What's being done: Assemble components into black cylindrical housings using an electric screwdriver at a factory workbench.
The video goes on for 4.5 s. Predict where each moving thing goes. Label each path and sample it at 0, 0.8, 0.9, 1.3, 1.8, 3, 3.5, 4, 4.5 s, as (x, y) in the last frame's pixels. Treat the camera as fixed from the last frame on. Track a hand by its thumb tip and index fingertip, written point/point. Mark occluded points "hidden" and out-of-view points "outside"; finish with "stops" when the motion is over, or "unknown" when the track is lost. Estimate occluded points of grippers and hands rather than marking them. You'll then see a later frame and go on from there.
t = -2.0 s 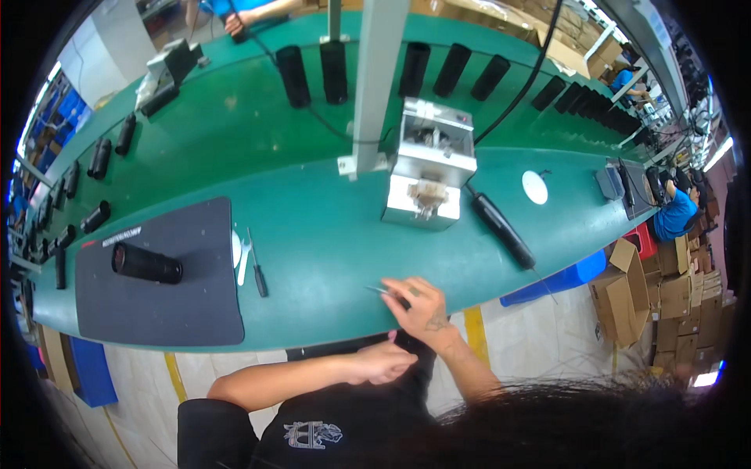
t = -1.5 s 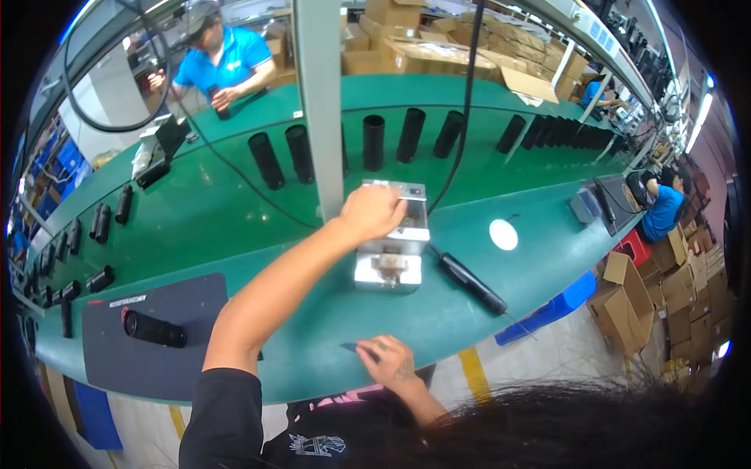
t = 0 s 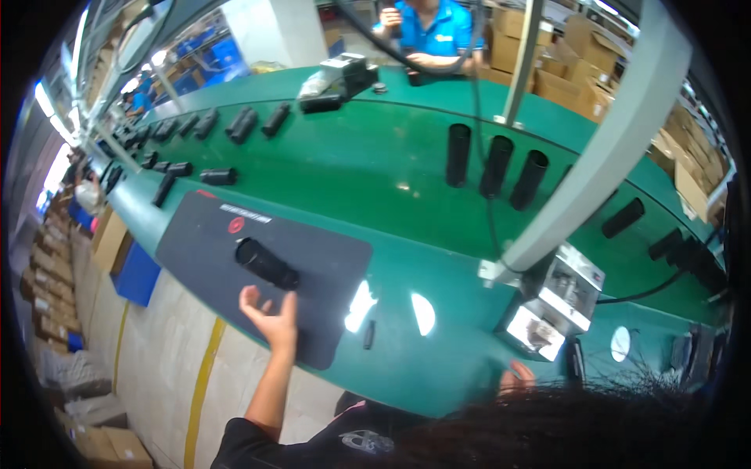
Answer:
black electric screwdriver: (575, 361) (573, 441) (582, 438) (627, 408) (628, 399) (627, 378) (621, 442) (566, 444) (581, 430)
black cylindrical housing: (459, 155) (429, 151) (411, 166) (436, 275) (450, 376) (445, 381) (450, 383) (453, 385) (466, 385)
left hand: (288, 295)/(249, 286) (439, 168)/(424, 155) (418, 171)/(412, 165) (449, 293)/(441, 278) (452, 375)/(456, 355) (448, 373)/(449, 355) (452, 371)/(453, 356) stops
right hand: (503, 376)/(509, 366) (548, 454)/(557, 431) (571, 447)/(577, 427) (620, 404)/(640, 370) (610, 382)/(641, 366) (600, 347)/(632, 340) (618, 456)/(652, 427) outside/(585, 468) (544, 446)/(575, 432)

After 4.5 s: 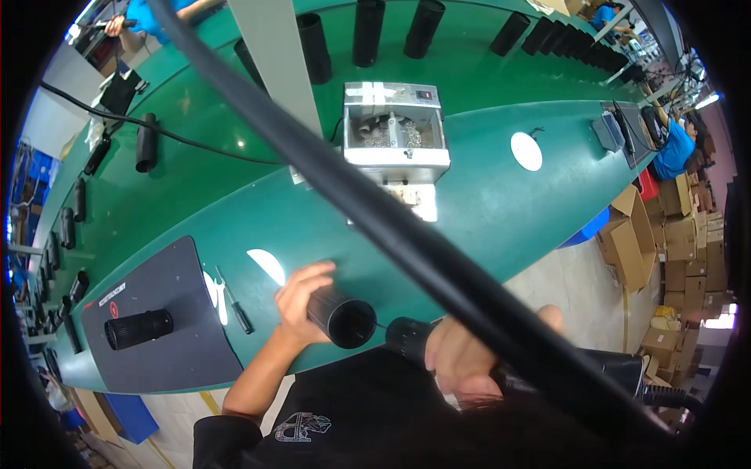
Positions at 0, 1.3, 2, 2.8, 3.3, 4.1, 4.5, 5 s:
black electric screwdriver: (510, 363) (567, 285) (501, 382) (552, 386) (627, 255) (560, 329) (557, 310) (574, 385)
black cylindrical housing: (341, 318) (314, 304) (330, 323) (330, 317) stops
left hand: (345, 294)/(326, 280) (324, 302)/(297, 279) (337, 303)/(317, 287) (337, 304)/(313, 283) (328, 299)/(310, 281) (332, 299)/(311, 280) (332, 298)/(312, 280) (336, 304)/(314, 283)
right hand: (472, 381)/(511, 350) (537, 274)/(591, 226) (528, 441)/(575, 397) (605, 433)/(649, 390) (628, 224)/(669, 200) (518, 318)/(580, 284) (514, 302)/(578, 271) (595, 453)/(653, 418)

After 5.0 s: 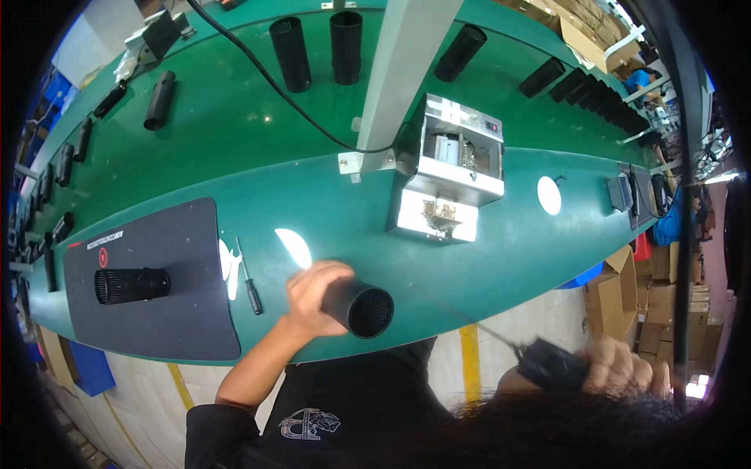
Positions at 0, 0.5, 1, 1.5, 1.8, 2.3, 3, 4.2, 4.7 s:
black electric screwdriver: (593, 378) (532, 370) (518, 357) (513, 375) (594, 365) (593, 321) (532, 392) (548, 395) (594, 329)
black cylindrical housing: (358, 306) (353, 316) (354, 315) (358, 314) (344, 296) (348, 312) (353, 326) (349, 318) (334, 327)
left hand: (361, 297)/(346, 272) (364, 301)/(345, 275) (364, 298)/(347, 276) (367, 301)/(347, 274) (352, 292)/(336, 266) (358, 314)/(338, 279) (359, 310)/(348, 290) (357, 305)/(335, 278) (349, 319)/(325, 291)
right hand: (610, 428)/(650, 402) (573, 402)/(563, 389) (474, 394)/(534, 372) (480, 403)/(529, 381) (619, 391)/(640, 369) (573, 310)/(607, 286) (561, 443)/(542, 439) (489, 421)/(507, 426) (563, 313)/(602, 292)

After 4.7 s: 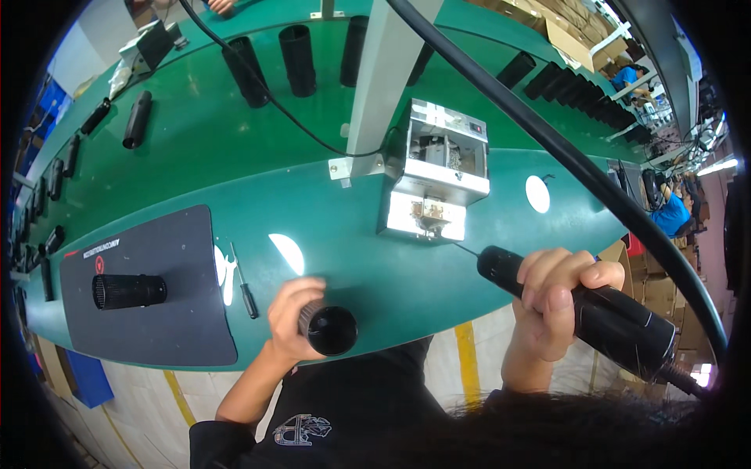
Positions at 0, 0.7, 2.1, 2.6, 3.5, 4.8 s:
black electric screwdriver: (581, 305) (586, 294) (572, 395) (486, 385) (454, 384) (519, 322)
black cylindrical housing: (329, 327) (341, 321) (344, 324) (346, 329) (340, 326) (328, 310)
left hand: (343, 319)/(319, 292) (350, 312)/(332, 287) (354, 316)/(334, 291) (352, 318)/(331, 297) (350, 315)/(329, 294) (346, 304)/(323, 274)
right hand: (549, 293)/(586, 269) (558, 277)/(591, 251) (633, 407)/(629, 407) (503, 400)/(496, 397) (468, 407)/(456, 403) (524, 331)/(534, 309)

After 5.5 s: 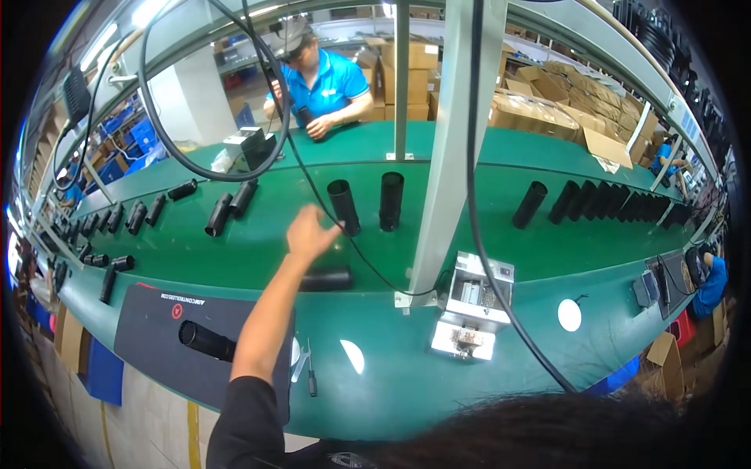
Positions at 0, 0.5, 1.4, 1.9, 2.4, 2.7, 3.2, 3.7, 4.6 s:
black electric screwdriver: (514, 428) (512, 433) (525, 393) (548, 428) (577, 460) (574, 461) (570, 461) stops
black cylindrical housing: (344, 208) (340, 211) (372, 412) (364, 392) stops
left hand: (345, 229)/(318, 213) (339, 196)/(328, 193) (391, 422)/(381, 391) (375, 419)/(330, 380) (424, 423)/(437, 429) (421, 427)/(428, 439) (425, 432)/(424, 436) (424, 432)/(424, 436) (420, 429)/(416, 438)
right hand: (504, 428)/(526, 421) (511, 439)/(525, 436) (505, 383)/(529, 372) (556, 435)/(582, 413) (605, 463)/(623, 443) (600, 463)/(620, 442) (594, 464)/(614, 443) (594, 463)/(612, 442) (589, 461)/(607, 438)

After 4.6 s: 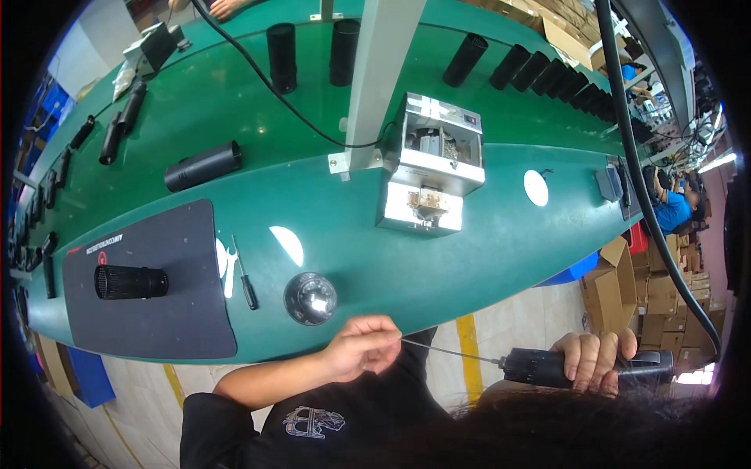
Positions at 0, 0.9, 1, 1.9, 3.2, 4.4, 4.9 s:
black electric screwdriver: (587, 368) (594, 293) (591, 299) (531, 341) (518, 328) (524, 330) (527, 330)
black cylindrical housing: (311, 298) (311, 298) (311, 298) (360, 317) (357, 316) hidden hidden
left hand: (391, 331)/(389, 343) (355, 399)/(354, 373) (322, 375)/(289, 350) (364, 313)/(352, 284) (356, 309)/(348, 284) unknown
right hand: (615, 376)/(630, 348) (610, 295)/(633, 265) (616, 309)/(637, 279) (559, 378)/(550, 350) (470, 358)/(524, 323) (477, 370)/(534, 334) (477, 370)/(534, 334)

